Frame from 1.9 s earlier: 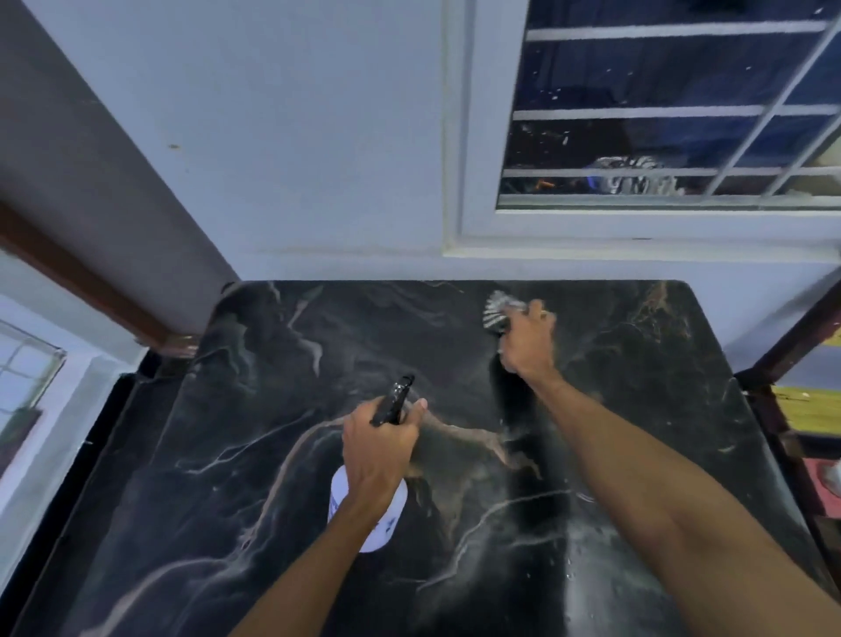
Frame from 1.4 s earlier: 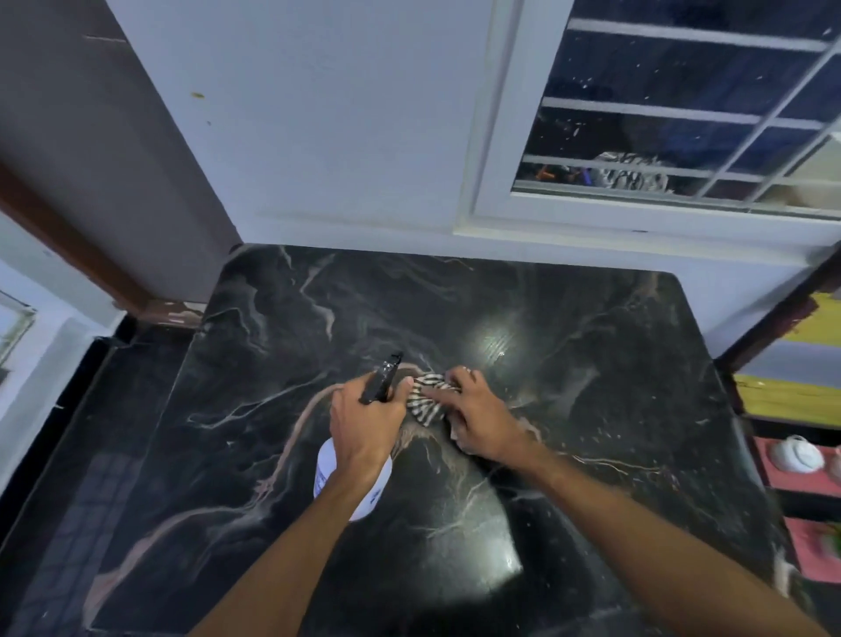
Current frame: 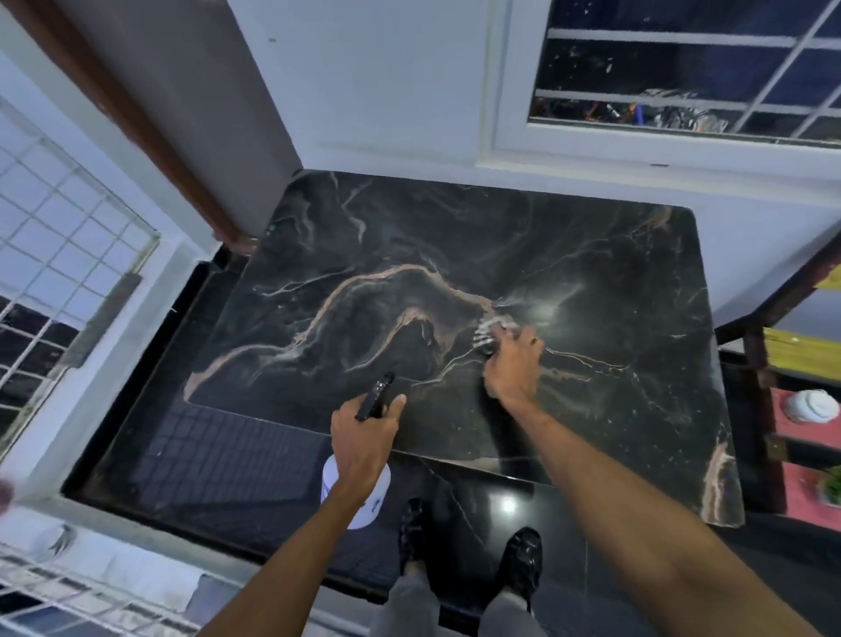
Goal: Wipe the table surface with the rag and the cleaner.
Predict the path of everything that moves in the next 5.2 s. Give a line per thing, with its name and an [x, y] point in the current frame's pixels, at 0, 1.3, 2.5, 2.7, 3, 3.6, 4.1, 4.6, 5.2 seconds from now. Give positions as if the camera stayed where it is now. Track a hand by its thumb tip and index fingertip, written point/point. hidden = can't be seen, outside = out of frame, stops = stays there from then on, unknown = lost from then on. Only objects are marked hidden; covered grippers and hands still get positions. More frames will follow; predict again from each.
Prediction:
white spray bottle with black nozzle: [361, 470] [493, 562] [447, 445] [516, 460] [621, 507] [631, 457] [561, 378] [515, 296] [577, 257]
black and white striped rag: [494, 336] [691, 473] [558, 402] [661, 404] [700, 469] [662, 403] [671, 322] [619, 274] [634, 229]
left hand: [401, 396]/[382, 429] [562, 501]/[547, 515] [505, 389]/[477, 415] [580, 407]/[553, 431] [695, 447]/[650, 468] [677, 393]/[658, 419] [609, 324]/[587, 348] [559, 255]/[538, 270] [611, 218]/[596, 231]
right hand: [503, 360]/[493, 330] [703, 510]/[692, 470] [569, 424]/[560, 391] [672, 435]/[662, 401] [715, 504]/[697, 459] [689, 432]/[663, 392] [681, 348]/[673, 318] [625, 295]/[620, 269] [646, 245]/[633, 221]

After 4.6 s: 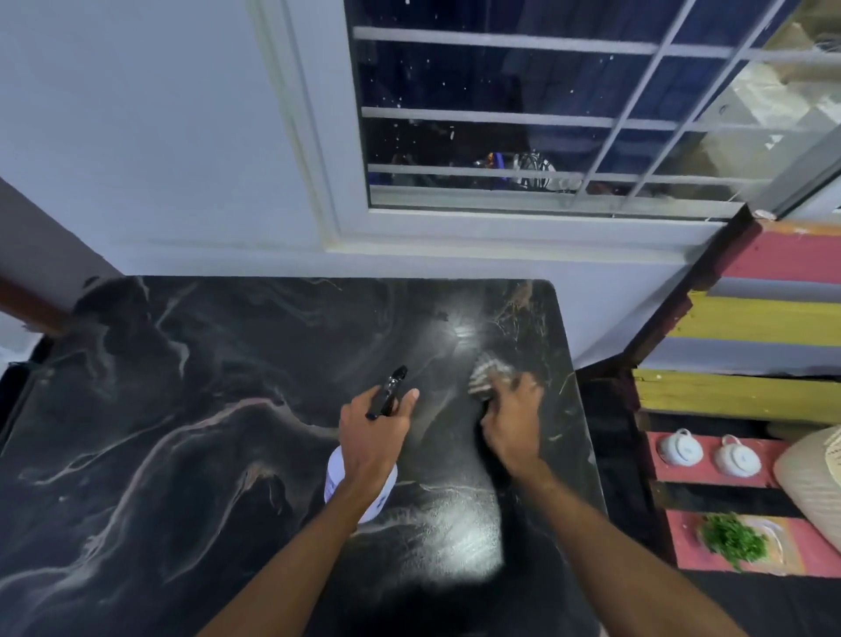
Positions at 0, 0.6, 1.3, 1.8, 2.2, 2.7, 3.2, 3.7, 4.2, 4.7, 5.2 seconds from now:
white spray bottle with black nozzle: [367, 462] [435, 393] [365, 403] [187, 423] [192, 485] [212, 630] outside outside outside outside outside
black and white striped rag: [490, 377] [501, 316] [476, 287] [292, 362] [396, 361] [373, 453] [265, 534] [111, 611] outside outside [528, 630]
left hand: [416, 392]/[390, 424] [468, 333]/[451, 359] [397, 334]/[378, 361] [237, 350]/[211, 384] [245, 405]/[235, 429] [260, 522]/[238, 569] [146, 615]/outside outside outside outside outside
right hand: [500, 402]/[491, 370] [515, 333]/[499, 307] [486, 307]/[476, 282] [317, 374]/[289, 357] [419, 380]/[395, 355] [400, 480]/[369, 451] [296, 568]/[266, 526] [153, 619]/[109, 602] outside outside/[188, 631] outside/[526, 619]

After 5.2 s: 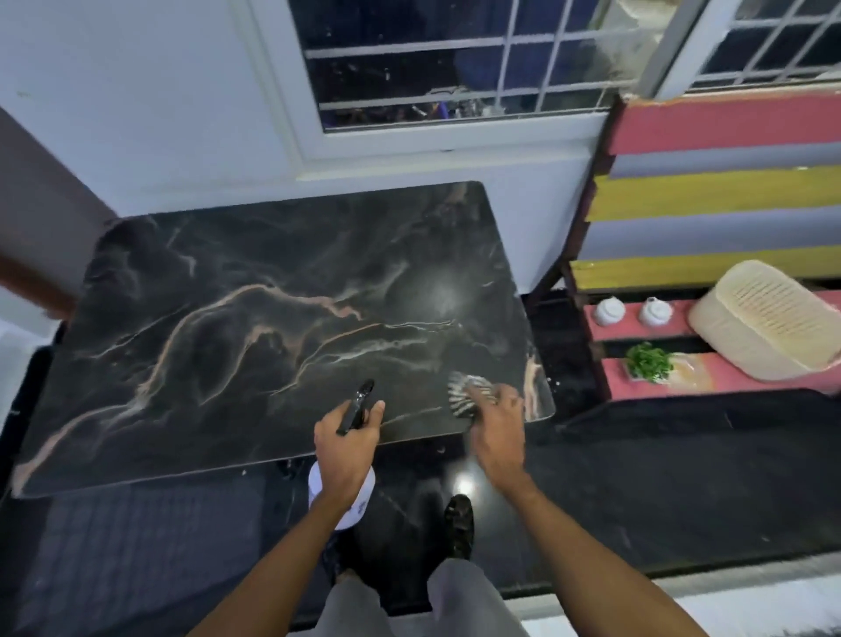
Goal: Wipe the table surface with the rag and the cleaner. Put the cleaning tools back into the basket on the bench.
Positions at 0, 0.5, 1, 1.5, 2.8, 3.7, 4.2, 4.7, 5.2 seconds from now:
white spray bottle with black nozzle: [344, 473] [408, 411] [358, 333] [320, 246] [470, 335] [763, 270] [779, 288] [744, 302] [743, 296]
black and white striped rag: [469, 395] [514, 347] [428, 294] [402, 213] [521, 343] [837, 298] [775, 324] [769, 330] [774, 336]
left hand: [380, 404]/[366, 436] [443, 353]/[433, 376] [390, 284]/[378, 301] [347, 203]/[333, 224] [491, 280]/[488, 303] [794, 240]/[778, 255] [808, 285]/[785, 283] [745, 313]/[749, 284] [637, 289]/[633, 269]
right hand: [485, 429]/[467, 389] [526, 374]/[514, 345] [446, 311]/[429, 286] [415, 230]/[403, 210] [546, 353]/[517, 334] outside/[837, 293] [786, 336]/[775, 322] [772, 339]/[765, 329] [693, 317]/[699, 310]

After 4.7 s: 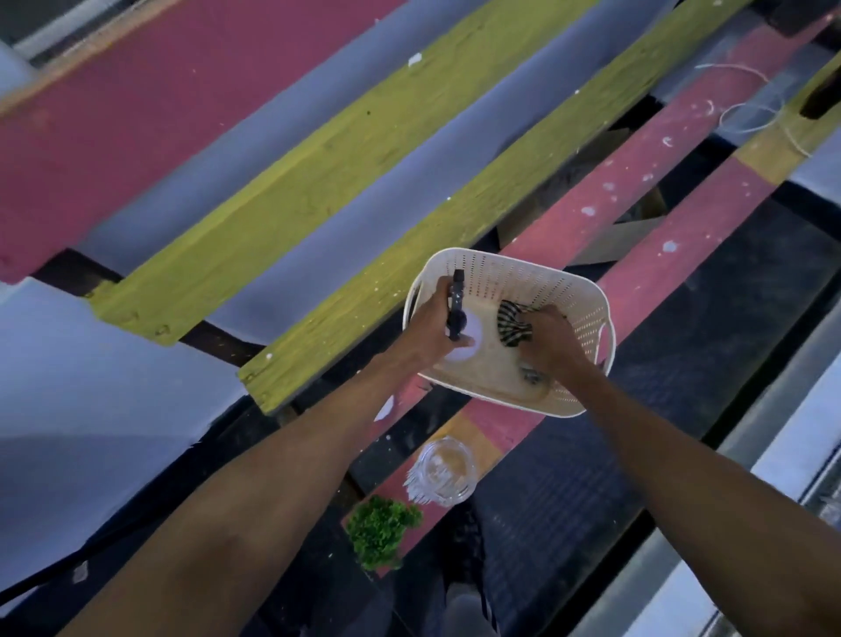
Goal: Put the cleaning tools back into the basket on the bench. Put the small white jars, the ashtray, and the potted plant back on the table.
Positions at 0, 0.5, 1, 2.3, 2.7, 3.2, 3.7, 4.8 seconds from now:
small white jar: [382, 407] [382, 407] [330, 429] outside outside outside outside outside
small white jar: [373, 398] [373, 398] [370, 397] outside outside outside outside outside
left hand: [468, 346]/[455, 288] [280, 451]/[258, 417] [334, 444]/[300, 424] outside outside outside outside [416, 557]/[363, 504]
right hand: [526, 345]/[516, 324] [386, 438]/[388, 422] [358, 423]/[373, 380] outside outside outside outside [461, 492]/[477, 458]

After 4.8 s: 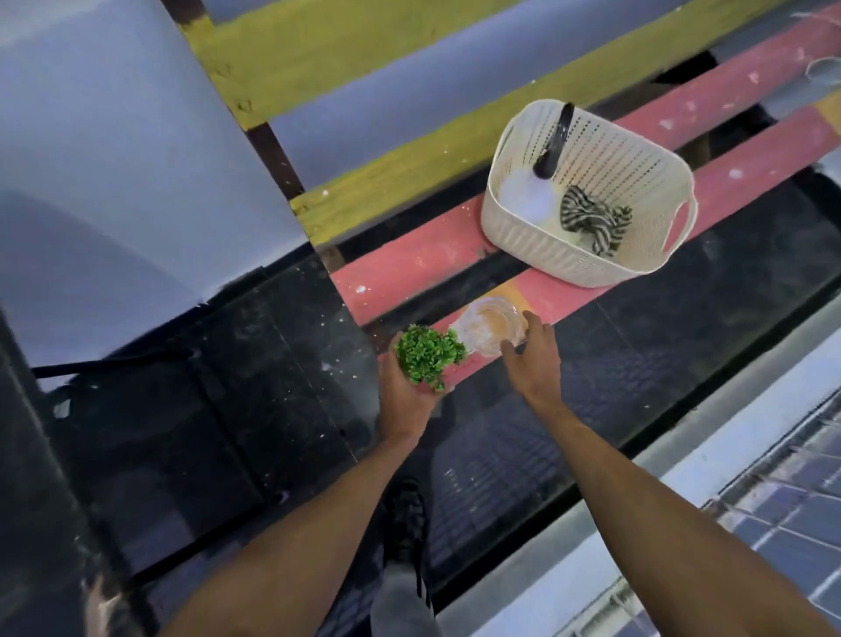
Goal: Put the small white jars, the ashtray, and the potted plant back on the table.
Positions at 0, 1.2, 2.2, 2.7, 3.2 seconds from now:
small green potted plant: [428, 355] outside outside outside outside
clear glass ashtray: [494, 326] outside outside outside outside
left hand: [457, 390]/[413, 334] outside outside outside outside
right hand: [505, 345]/[525, 319] outside outside outside outside

